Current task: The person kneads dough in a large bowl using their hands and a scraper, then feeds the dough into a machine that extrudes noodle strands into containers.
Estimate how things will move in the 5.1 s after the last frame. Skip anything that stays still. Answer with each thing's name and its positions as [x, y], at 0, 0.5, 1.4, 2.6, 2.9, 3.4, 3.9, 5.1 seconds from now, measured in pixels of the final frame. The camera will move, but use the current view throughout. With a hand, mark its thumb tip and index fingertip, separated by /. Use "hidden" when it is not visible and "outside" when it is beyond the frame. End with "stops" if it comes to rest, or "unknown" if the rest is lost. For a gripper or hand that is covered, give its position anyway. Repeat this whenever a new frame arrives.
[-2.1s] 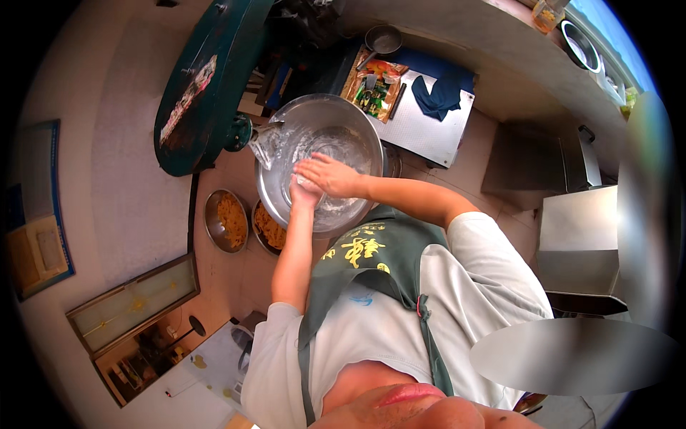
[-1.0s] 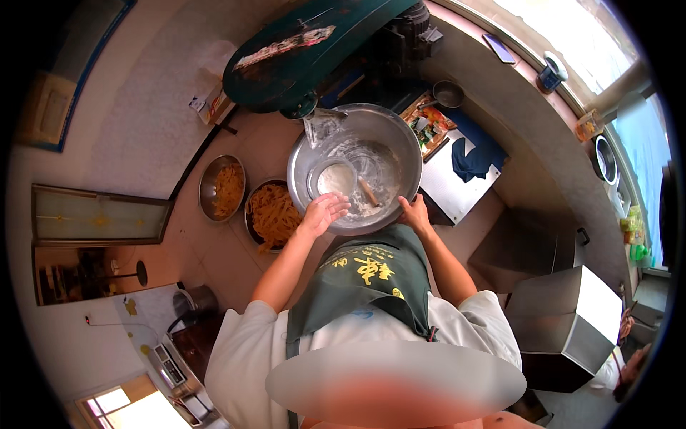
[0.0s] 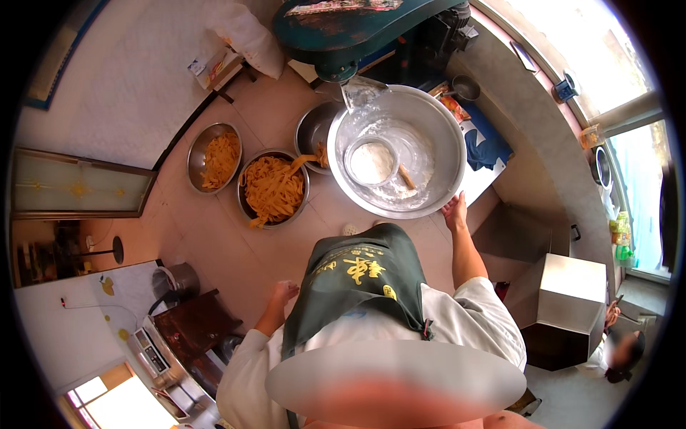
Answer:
large steel basin: [397, 151] [380, 157] [414, 162] [412, 165] [419, 172] stops
small round bowl of flour: [371, 162] [354, 167] [387, 164] [389, 160] [398, 162] stops
wooden-handled scraper: [406, 177] [392, 180] [416, 189] [405, 189] [413, 196] stops
left hand: [291, 284]/[294, 286] [287, 303]/[289, 303] [272, 312]/[274, 309] [276, 222]/[280, 222] [324, 135]/[339, 143] [398, 139]/[409, 164] [405, 172]/[405, 181] [397, 166]/[398, 170]
right hand: [460, 189]/[444, 190] [423, 185]/[413, 185] [428, 193]/[421, 193] [418, 199]/[408, 191] [423, 187]/[425, 174] [414, 187]/[422, 173] [398, 215]/[402, 205] [410, 215]/[410, 207]

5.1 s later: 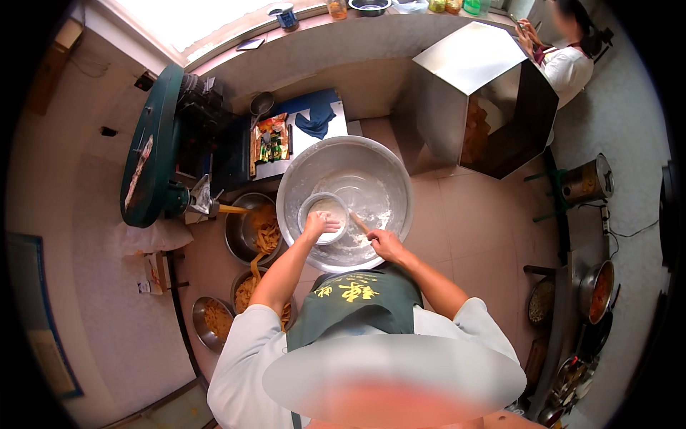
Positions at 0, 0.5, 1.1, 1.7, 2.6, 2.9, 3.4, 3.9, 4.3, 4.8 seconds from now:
left hand: [325, 215]/[330, 215] [305, 196]/[324, 203] [334, 209]/[342, 200] [342, 225]/[346, 217] [306, 206]/[330, 210] [300, 211]/[322, 211] [288, 237]/[300, 231] [283, 317]/[289, 317] [286, 324]/[290, 323] [280, 317]/[283, 317]
right hand: [374, 240]/[367, 234] [325, 243]/[314, 215] [351, 205]/[345, 192] [318, 212]/[333, 204] [344, 220]/[334, 200] [354, 211]/[346, 189] [387, 225]/[382, 223] [372, 232]/[371, 232] stops

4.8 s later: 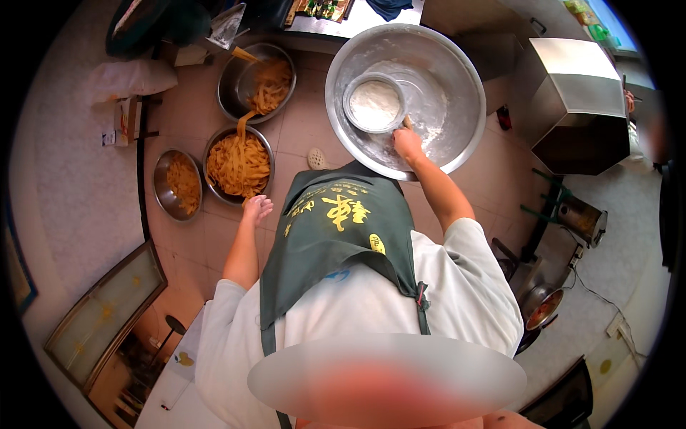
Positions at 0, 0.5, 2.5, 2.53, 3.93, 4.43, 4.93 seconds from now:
left hand: [262, 196]/[266, 196] [264, 209]/[267, 208] [255, 226]/[258, 223] [255, 231]/[258, 227] [231, 181]/[233, 183] [238, 187]/[237, 190] [259, 208]/[263, 206]
right hand: [396, 139]/[395, 138] [423, 123]/[423, 122] [291, 27]/[294, 28] [273, 25]/[276, 26] [411, 125]/[420, 130] [436, 119]/[441, 119] [435, 118]/[447, 118]

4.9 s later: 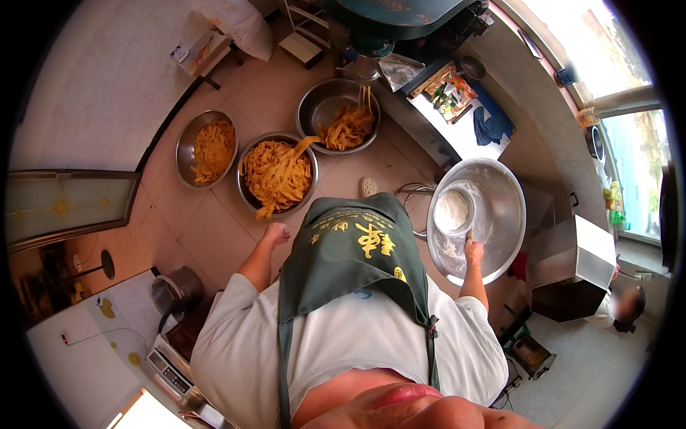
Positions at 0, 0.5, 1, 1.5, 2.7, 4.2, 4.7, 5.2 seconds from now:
left hand: [285, 224]/[288, 225] [286, 241]/[289, 242] [290, 239]/[292, 239] [378, 204]/[384, 200] [438, 234]/[452, 230] [320, 244]/[320, 245] [323, 259]/[324, 260] [326, 258]/[325, 258]
right hand: [471, 238]/[477, 241] [471, 238]/[475, 242] [466, 236]/[467, 238] [501, 256]/[483, 241] [474, 218]/[476, 208] [466, 259]/[470, 251] [461, 257]/[471, 247] [461, 263]/[466, 255]

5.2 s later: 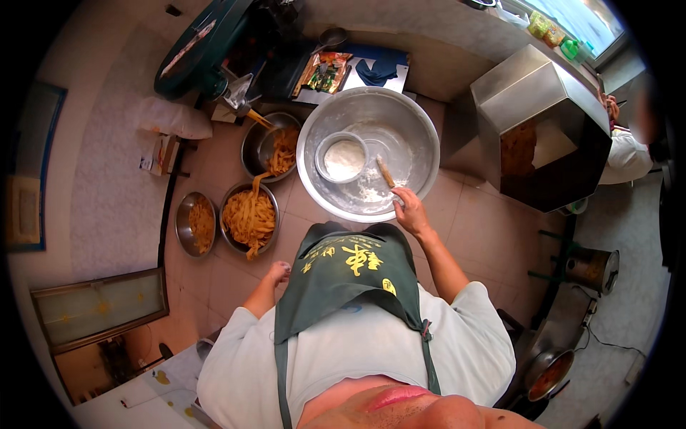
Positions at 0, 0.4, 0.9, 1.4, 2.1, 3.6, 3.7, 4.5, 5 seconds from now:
left hand: [289, 265]/[291, 266] [290, 258]/[291, 258] [286, 259]/[288, 259] [267, 245]/[270, 246] [262, 237]/[263, 238] [271, 243]/[273, 244] [271, 243]/[272, 244] [274, 242]/[275, 244] [276, 246]/[278, 248]
right hand: [396, 202]/[395, 191] [398, 207]/[397, 193] [393, 195]/[401, 178] [393, 183]/[393, 183] [390, 171]/[397, 162] [365, 203]/[363, 196] [362, 203]/[361, 197] [356, 203]/[356, 198] [354, 200]/[356, 189]

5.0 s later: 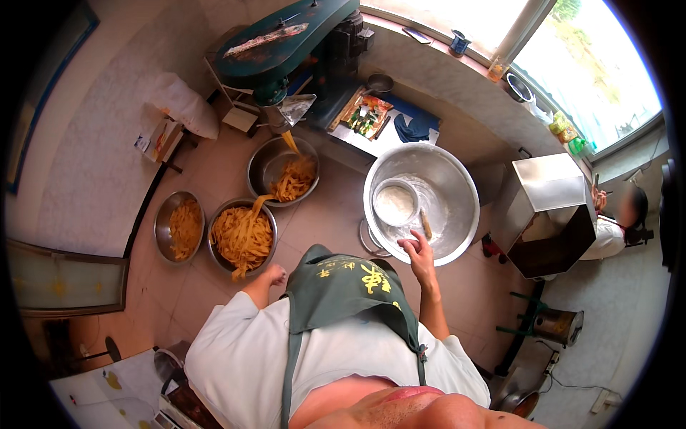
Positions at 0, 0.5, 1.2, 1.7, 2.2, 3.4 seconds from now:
right hand: [406, 242]/[406, 233] [407, 244]/[407, 235] [408, 244]/[409, 234] [408, 245]/[408, 237] [407, 245]/[409, 234] [396, 253]/[398, 243]

